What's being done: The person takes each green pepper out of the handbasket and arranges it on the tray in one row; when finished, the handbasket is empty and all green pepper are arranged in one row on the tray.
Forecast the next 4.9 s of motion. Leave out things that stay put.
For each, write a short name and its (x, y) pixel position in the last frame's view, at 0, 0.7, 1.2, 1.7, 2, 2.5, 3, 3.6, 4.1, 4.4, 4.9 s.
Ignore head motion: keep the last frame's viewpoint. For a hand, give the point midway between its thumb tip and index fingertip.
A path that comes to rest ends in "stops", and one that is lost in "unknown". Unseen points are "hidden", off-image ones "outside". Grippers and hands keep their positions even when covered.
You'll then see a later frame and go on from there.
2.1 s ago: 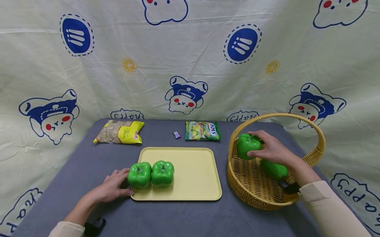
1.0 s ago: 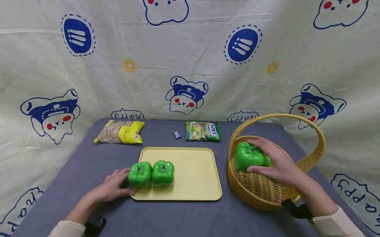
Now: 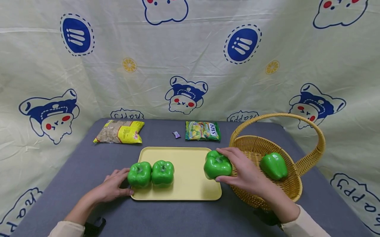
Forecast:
green bell pepper: (218, 165) (200, 166) (193, 169) (188, 171) (187, 172) stops
right hand: (223, 164) (205, 165) (198, 167) (194, 169) (192, 170) (190, 172) (191, 172) (195, 166) (207, 157) (215, 156) (230, 152)

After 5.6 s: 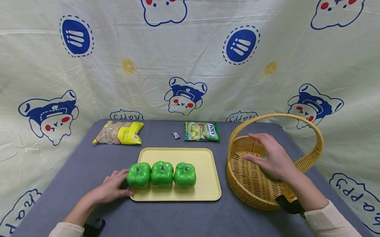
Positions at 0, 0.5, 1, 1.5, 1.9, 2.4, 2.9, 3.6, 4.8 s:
green bell pepper: (270, 170) (270, 170) (270, 170) (270, 170) (270, 170) (270, 170) (271, 168) (259, 165) (254, 160)
right hand: (251, 145) (255, 139) (257, 139) (261, 143) (261, 146) (264, 149) (265, 155) (256, 156) (256, 154)

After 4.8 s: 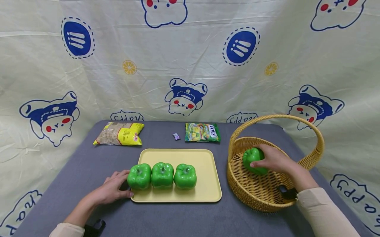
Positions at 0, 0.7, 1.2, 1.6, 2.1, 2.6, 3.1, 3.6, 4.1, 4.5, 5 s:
green bell pepper: (255, 161) (253, 153) (254, 150) (254, 152) (250, 156) (240, 162) (226, 169) (216, 173) (211, 175) (209, 175) (208, 175)
right hand: (256, 155) (257, 148) (260, 147) (260, 150) (258, 155) (249, 161) (235, 167) (225, 171) (220, 173) stops

